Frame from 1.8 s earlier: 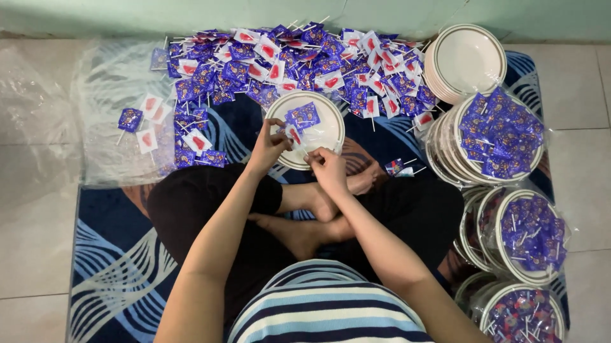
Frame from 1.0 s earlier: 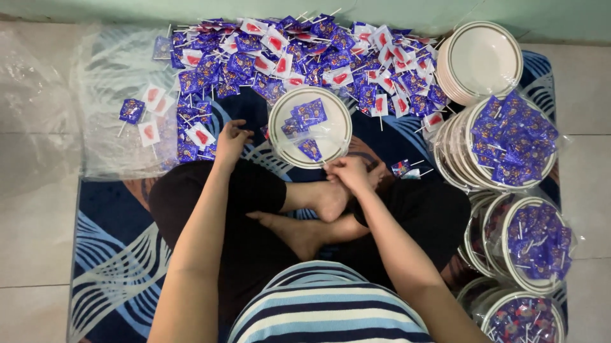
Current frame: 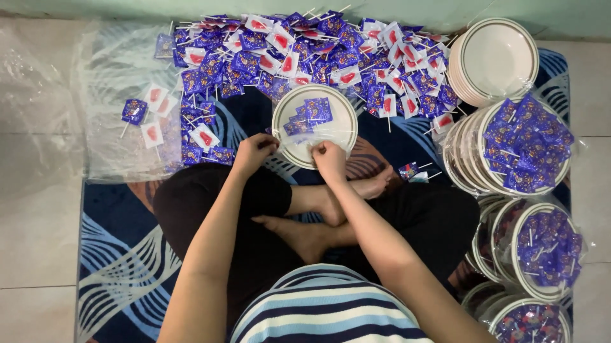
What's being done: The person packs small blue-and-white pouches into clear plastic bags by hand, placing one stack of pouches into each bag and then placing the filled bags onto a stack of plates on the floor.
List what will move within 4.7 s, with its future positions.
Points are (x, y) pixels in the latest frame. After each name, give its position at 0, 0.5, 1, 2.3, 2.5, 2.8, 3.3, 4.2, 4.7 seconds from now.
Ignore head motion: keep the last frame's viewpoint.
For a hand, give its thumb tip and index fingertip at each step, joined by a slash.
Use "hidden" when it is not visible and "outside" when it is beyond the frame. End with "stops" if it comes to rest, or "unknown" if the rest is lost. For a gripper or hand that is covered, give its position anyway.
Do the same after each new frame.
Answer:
purple wrapped lollipop: hidden hidden (394, 104) (386, 109) (354, 134) (324, 164) (333, 136) (332, 118) (332, 118)
purple wrapped lollipop: hidden hidden (250, 64) (239, 119) (232, 115) (244, 120) (246, 122) (262, 123) (320, 145)
left hand: (277, 149)/(278, 142) (263, 130)/(267, 123) (247, 86)/(253, 57) (231, 125)/(228, 122) (234, 134)/(227, 124) (240, 135)/(240, 131) (237, 140)/(240, 136) (257, 139)/(259, 136) (308, 156)/(310, 154)
right hand: (314, 148)/(316, 150) (339, 148)/(334, 141) (389, 111)/(395, 94) (383, 125)/(386, 122) (363, 151)/(366, 148) (331, 170)/(332, 172) (323, 151)/(324, 149) (354, 145)/(351, 150) (413, 143)/(409, 142)

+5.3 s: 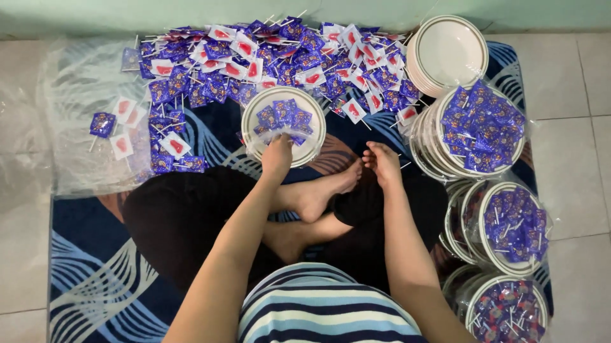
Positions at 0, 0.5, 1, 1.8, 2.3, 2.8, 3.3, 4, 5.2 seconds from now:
purple wrapped lollipop: (354, 111) (354, 111) (354, 110) (298, 158) (286, 141) (281, 132) (281, 133) (281, 133) hidden
purple wrapped lollipop: hidden hidden hidden hidden hidden (195, 93) (194, 132) (255, 161) (279, 151)
left hand: (289, 144)/(288, 141) (302, 159)/(297, 144) (301, 159)/(293, 143) (212, 136)/(209, 135) (214, 139)/(206, 133) (213, 120)/(205, 94) (208, 140)/(191, 129) (265, 171)/(262, 155) (218, 161)/(212, 161)
right hand: (371, 144)/(368, 143) (375, 138)/(373, 136) (363, 129)/(368, 127) (320, 166)/(319, 166) (293, 154)/(295, 154) (290, 158)/(299, 158) (296, 156)/(300, 158) (289, 164)/(287, 150) (296, 153)/(307, 158)

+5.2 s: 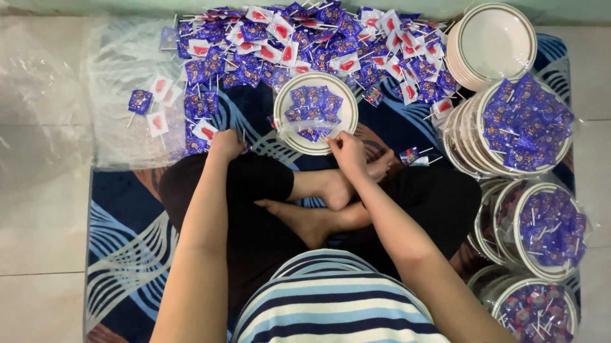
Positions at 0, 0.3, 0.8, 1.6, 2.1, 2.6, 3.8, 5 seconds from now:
purple wrapped lollipop: (241, 145) (246, 141) (281, 121) (296, 132) (294, 144) (322, 143) hidden hidden
purple wrapped lollipop: (205, 131) (205, 131) (205, 131) (205, 131) (205, 131) (211, 120) (253, 119) (310, 135)
purple wrapped lollipop: hidden hidden (228, 144) (228, 144) (228, 144) (228, 144) (228, 144) (249, 126)
left hand: (246, 143)/(240, 143) (242, 132)/(242, 132) (279, 107)/(282, 105) (299, 128)/(299, 125) (285, 136)/(289, 135) (218, 119)/(215, 115) (254, 119)/(252, 101) (245, 132)/(238, 127)
right hand: (325, 139)/(336, 144) (343, 135)/(349, 141) (329, 118)/(331, 119) (324, 137)/(327, 136) (315, 148)/(320, 150) (334, 149)/(339, 149) (309, 117)/(305, 109) (322, 143)/(320, 141)

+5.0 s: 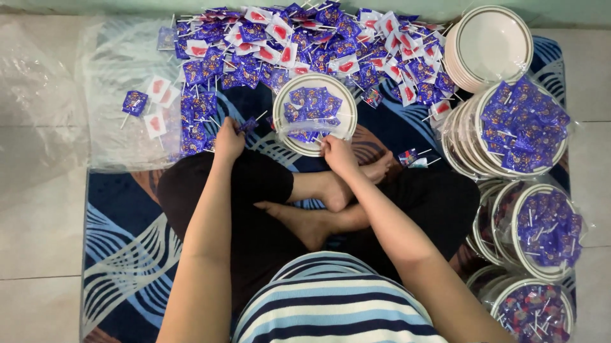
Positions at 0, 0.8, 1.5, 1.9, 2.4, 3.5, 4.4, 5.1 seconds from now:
purple wrapped lollipop: (247, 127) (253, 123) (318, 151) (333, 137) (330, 117) hidden hidden hidden
purple wrapped lollipop: hidden hidden hidden hidden (201, 118) (304, 129) (324, 140) (322, 133)
purple wrapped lollipop: hidden hidden hidden hidden hidden hidden (215, 112) (231, 123)
left hand: (243, 133)/(236, 128) (243, 123)/(237, 118) (233, 119)/(232, 114) (210, 134)/(208, 120) (216, 131)/(211, 117) (302, 143)/(291, 125) (224, 128)/(227, 114) (240, 135)/(223, 115)
right hand: (321, 143)/(318, 142) (302, 130)/(304, 130) (333, 158)/(335, 156) (327, 153)/(329, 151) (323, 138)/(325, 134) (318, 131)/(320, 132) (324, 151)/(338, 145) (323, 152)/(323, 151)

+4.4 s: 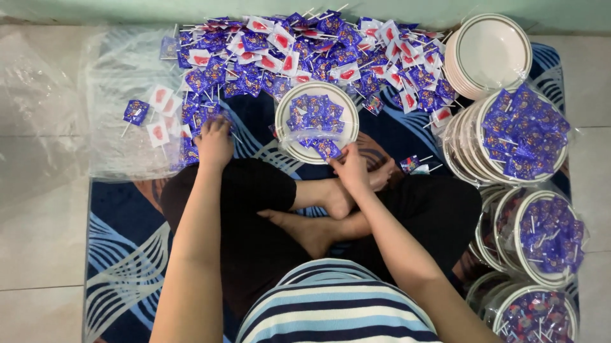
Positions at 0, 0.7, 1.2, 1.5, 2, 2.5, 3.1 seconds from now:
purple wrapped lollipop: (219, 123) (234, 133) (236, 135) (243, 132) (282, 132) (320, 157) (315, 144)
left hand: (227, 138)/(230, 125) (243, 145)/(227, 125) (249, 147)/(231, 127) (239, 132)/(235, 125) (277, 135)/(272, 128) (249, 127)/(247, 124) (219, 137)/(204, 122)
right hand: (327, 160)/(341, 154) (326, 161)/(326, 160) (317, 133)/(317, 138) (318, 140)/(320, 151) (301, 148)/(301, 144) (337, 171)/(336, 171) (325, 145)/(325, 144)

